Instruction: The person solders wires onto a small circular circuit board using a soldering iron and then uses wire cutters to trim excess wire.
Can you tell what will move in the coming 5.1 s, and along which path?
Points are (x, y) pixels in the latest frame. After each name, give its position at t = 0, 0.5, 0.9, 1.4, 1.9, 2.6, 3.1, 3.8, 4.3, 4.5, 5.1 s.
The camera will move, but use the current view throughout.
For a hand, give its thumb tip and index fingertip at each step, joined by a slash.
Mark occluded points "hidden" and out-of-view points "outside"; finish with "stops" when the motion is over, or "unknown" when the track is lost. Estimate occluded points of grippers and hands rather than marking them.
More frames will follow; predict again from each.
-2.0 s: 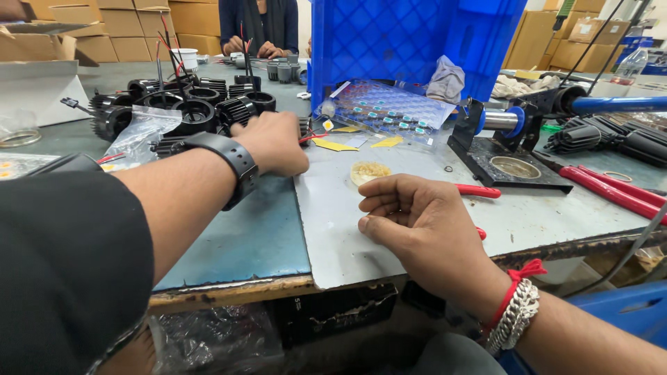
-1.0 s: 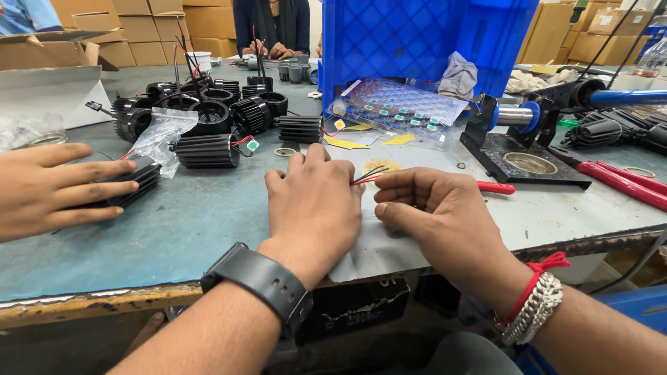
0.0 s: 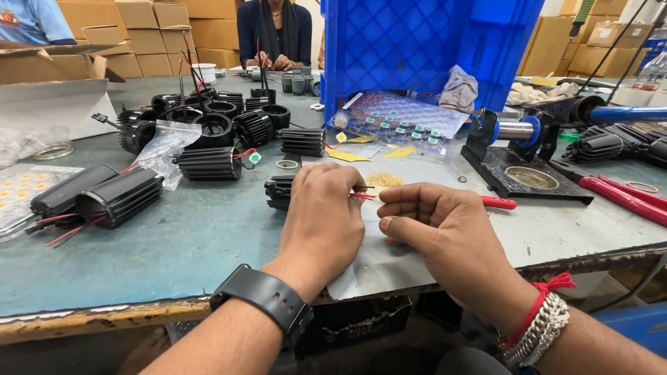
black finned lamp housing with wires: (281, 192) (280, 192) (280, 192) (278, 195) (291, 196) (279, 199) (275, 195) (275, 194) (272, 197) (274, 198) (273, 202)
small white LED board with green dot: hidden hidden hidden hidden hidden (416, 113) (369, 236) stops
small red-handled wire cutters: (494, 203) (494, 203) (494, 203) (494, 203) (494, 203) (494, 203) (494, 203) (458, 213) (466, 201) (472, 170) (485, 214)
left hand: (353, 196)/(358, 190) (354, 198)/(357, 193) (353, 197)/(358, 193) (352, 206)/(357, 193) (369, 207)/(371, 197) (356, 208)/(358, 199) (348, 200)/(352, 195) (362, 196)/(354, 201) (364, 191)/(354, 197) (361, 186)/(352, 187) (354, 192)/(347, 186)
right hand: (387, 222)/(379, 203) (387, 224)/(379, 204) (388, 224)/(380, 205) (443, 161)/(432, 148) (431, 136)/(445, 141) (416, 109)/(425, 114) (378, 223)/(383, 233) (460, 239)/(460, 199) (472, 217)/(471, 186) (507, 156)/(466, 151) (491, 235)/(444, 205)

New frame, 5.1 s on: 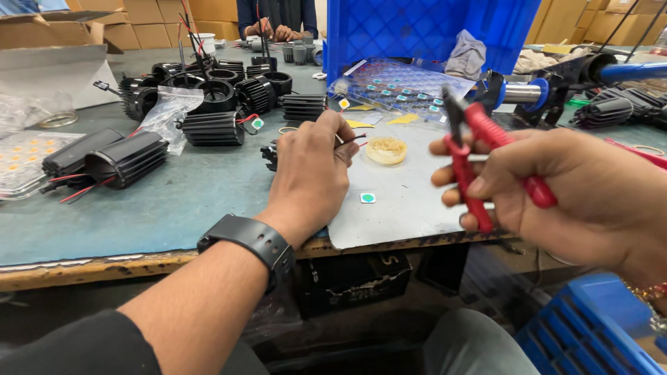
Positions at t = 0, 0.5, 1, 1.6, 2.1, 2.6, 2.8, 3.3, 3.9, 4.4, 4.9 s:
small red-handled wire cutters: (479, 151) (419, 182) (406, 178) (408, 177) (406, 174) (404, 163) (406, 160) (403, 156) (429, 152) (431, 186) (417, 189)
left hand: (352, 145)/(346, 140) (354, 151)/(349, 152) (350, 146)/(346, 150) (352, 143)/(349, 147) (351, 141)/(350, 147) (350, 139)/(350, 143) (350, 140)/(349, 140) (347, 140)/(347, 142) (347, 153)/(352, 144) (356, 151)/(356, 157) (353, 150)/(353, 155)
right hand: (487, 179)/(441, 155) (419, 166)/(391, 189) (407, 162)/(385, 183) (413, 164)/(385, 188) (408, 162)/(384, 184) (405, 164)/(385, 183) (405, 166)/(393, 183) (408, 156)/(375, 180) (430, 140)/(403, 151) (429, 174)/(410, 193) (415, 169)/(397, 192)

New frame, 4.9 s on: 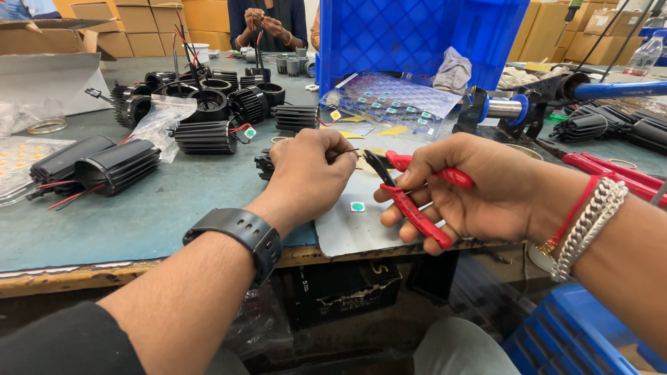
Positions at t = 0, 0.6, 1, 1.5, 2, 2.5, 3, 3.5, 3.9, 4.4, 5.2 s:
black finned lamp housing with wires: (266, 164) (265, 162) (265, 162) (258, 160) (262, 157) (284, 170) (307, 183) (291, 175) (276, 168) (277, 170) (280, 172)
small red-handled wire cutters: (410, 190) (408, 183) (409, 177) (456, 151) (473, 164) stops
left hand: (350, 157)/(350, 162) (350, 157)/(352, 160) (351, 154)/(351, 157) (344, 152)/(342, 155) (343, 166)/(345, 152) (340, 159)/(332, 157) (326, 164)/(320, 166) (313, 183)/(318, 182) (329, 188)/(323, 189) (334, 202)/(332, 197) (334, 208)/(329, 199)
right hand: (409, 175)/(392, 197) (409, 170)/(387, 197) (408, 176)/(382, 191) (434, 158)/(435, 158) (427, 161)/(443, 137) (356, 165)/(352, 163) (367, 207)/(364, 195) (369, 200)/(361, 193) (365, 201)/(361, 194) (365, 206)/(361, 199) (368, 210)/(365, 210)

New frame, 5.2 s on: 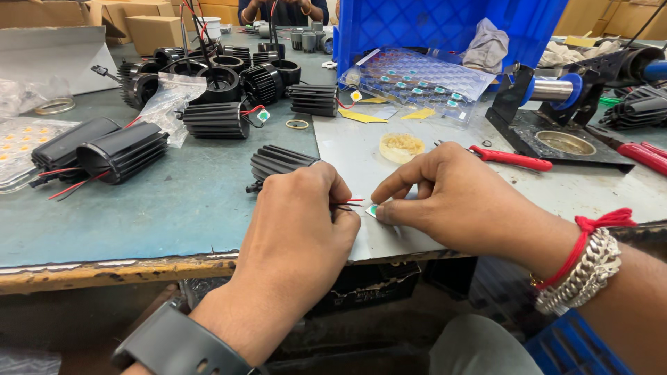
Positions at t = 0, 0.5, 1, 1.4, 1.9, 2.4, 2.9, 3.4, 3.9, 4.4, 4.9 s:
blue-handled soldering iron: (660, 66) (660, 66) (661, 68) (661, 69) (634, 90) (585, 126) (526, 154) (521, 158) (519, 162) (515, 162) (513, 160)
left hand: (345, 209)/(339, 198) (348, 215)/(339, 190) (350, 209)/(339, 185) (336, 205)/(342, 180) (347, 212)/(334, 178) (346, 211)/(331, 177) (347, 214)/(333, 179) stops
right hand: (383, 212)/(380, 210) (381, 215)/(378, 209) (450, 137)/(444, 133) outside/(657, 71) unknown

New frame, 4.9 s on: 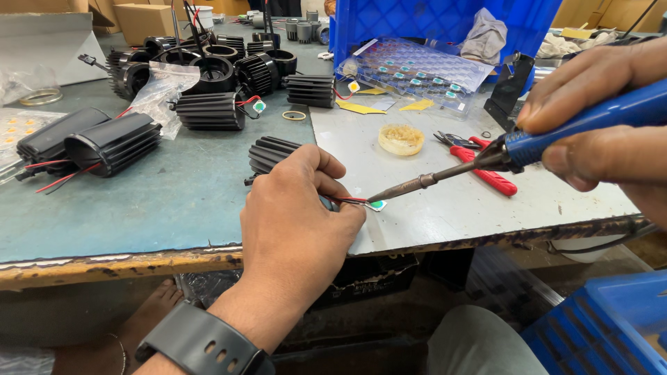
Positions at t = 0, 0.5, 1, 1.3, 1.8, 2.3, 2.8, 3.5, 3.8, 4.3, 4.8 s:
blue-handled soldering iron: (519, 149) (515, 150) (522, 141) (516, 153) (514, 153) (514, 156) (554, 101) (473, 111) (396, 139) stops
left hand: (354, 208)/(339, 173) (354, 206)/(338, 174) (353, 207)/(339, 175) (354, 205)/(340, 174) (356, 206)/(339, 174) (355, 207)/(340, 174) (358, 203)/(340, 174) (354, 202)/(339, 176) (356, 202)/(343, 177) (348, 210)/(342, 196) (352, 205)/(345, 199)
right hand: (552, 156)/(553, 161) (542, 163)/(546, 149) (551, 151)/(556, 130) (549, 164)/(546, 138) (545, 166)/(545, 140) (543, 167)/(539, 145) (569, 129)/(572, 91) (456, 127)/(452, 83) (379, 195)/(371, 120) (378, 199)/(376, 115) (380, 199)/(378, 114)

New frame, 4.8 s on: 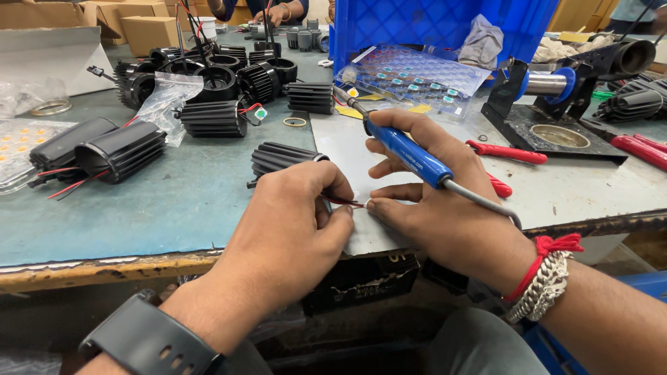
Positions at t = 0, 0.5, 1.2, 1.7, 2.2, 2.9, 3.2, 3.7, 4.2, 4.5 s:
left hand: (346, 209)/(340, 204) (347, 200)/(347, 199) (351, 206)/(345, 206) (354, 208)/(348, 204) (354, 208)/(349, 210) (351, 202)/(348, 206) (345, 204)/(347, 204) (351, 197)/(349, 198) (350, 200)/(347, 198) (343, 201)/(347, 202)
right hand: (374, 204)/(370, 122) (374, 202)/(373, 116) (375, 200)/(375, 115) stops

